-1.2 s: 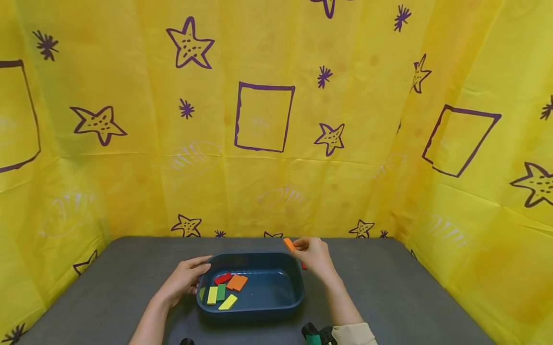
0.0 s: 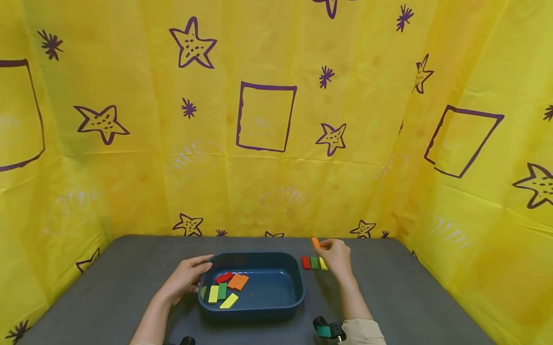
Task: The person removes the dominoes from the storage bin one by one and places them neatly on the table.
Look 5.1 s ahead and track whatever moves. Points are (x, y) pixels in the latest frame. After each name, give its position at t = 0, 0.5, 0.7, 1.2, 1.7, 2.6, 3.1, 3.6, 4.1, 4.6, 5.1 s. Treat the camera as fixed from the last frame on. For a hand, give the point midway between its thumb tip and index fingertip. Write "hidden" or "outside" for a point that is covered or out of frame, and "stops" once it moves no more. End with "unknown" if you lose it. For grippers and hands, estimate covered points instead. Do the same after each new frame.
orange domino: (316, 243) (322, 245) (326, 247) (332, 254) (333, 260) stops
right hand: (316, 250) (324, 252) (327, 253) (332, 260) (334, 269) (333, 270) (333, 270) (333, 266) (326, 254) (316, 247) (298, 245)

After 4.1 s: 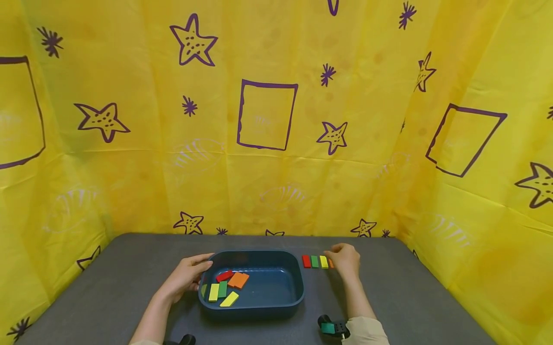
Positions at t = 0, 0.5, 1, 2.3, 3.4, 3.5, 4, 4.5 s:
right hand: (327, 253) (317, 246) (299, 243) (243, 262) (238, 284) (238, 284) (239, 287) (240, 282)

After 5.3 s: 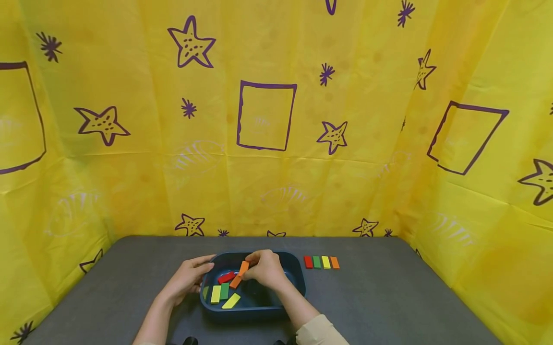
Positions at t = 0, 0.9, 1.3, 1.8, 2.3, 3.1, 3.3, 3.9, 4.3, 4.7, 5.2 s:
orange domino: (244, 268) (254, 254) (264, 247) (279, 244) (300, 242) (323, 251) (327, 252) (338, 252) (342, 257) (343, 260) (344, 260)
right hand: (239, 273) (249, 255) (260, 248) (277, 246) (298, 244) (323, 254) (327, 255) (340, 257) (345, 261) (347, 264) (348, 266)

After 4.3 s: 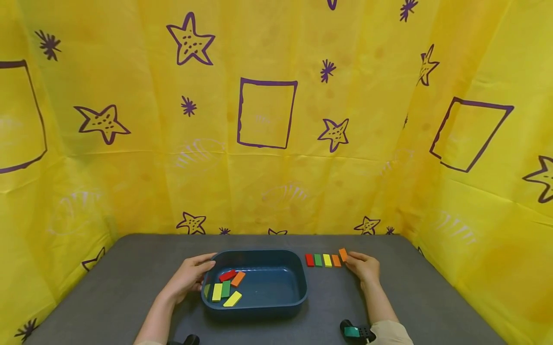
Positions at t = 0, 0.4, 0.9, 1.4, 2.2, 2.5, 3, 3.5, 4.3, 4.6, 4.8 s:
right hand: (347, 259) (349, 262) (350, 264) (350, 265) (348, 260) (340, 253) (322, 244) (301, 243) (254, 259) (239, 272) (232, 278)

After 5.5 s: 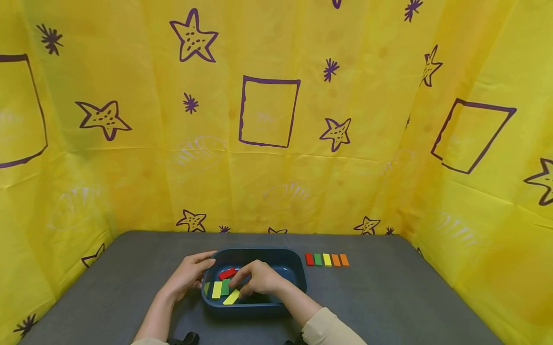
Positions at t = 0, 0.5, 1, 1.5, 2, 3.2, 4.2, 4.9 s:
yellow domino: (232, 297) (231, 299) (231, 299) (231, 296) (232, 285) (252, 250) (297, 225) (333, 222)
right hand: (230, 296) (231, 301) (231, 303) (231, 300) (232, 292) (251, 258) (297, 232) (333, 228)

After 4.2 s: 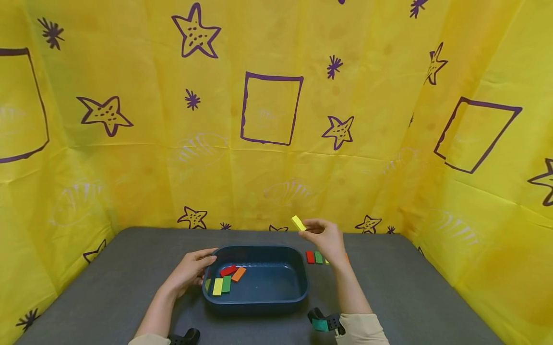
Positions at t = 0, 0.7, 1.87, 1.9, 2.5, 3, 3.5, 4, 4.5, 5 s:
yellow domino: (299, 223) (334, 221) (355, 252) (354, 252) (353, 257) stops
right hand: (298, 230) (334, 226) (356, 257) (356, 258) (356, 263) (356, 264) (356, 264) (357, 257) (343, 244) (319, 236)

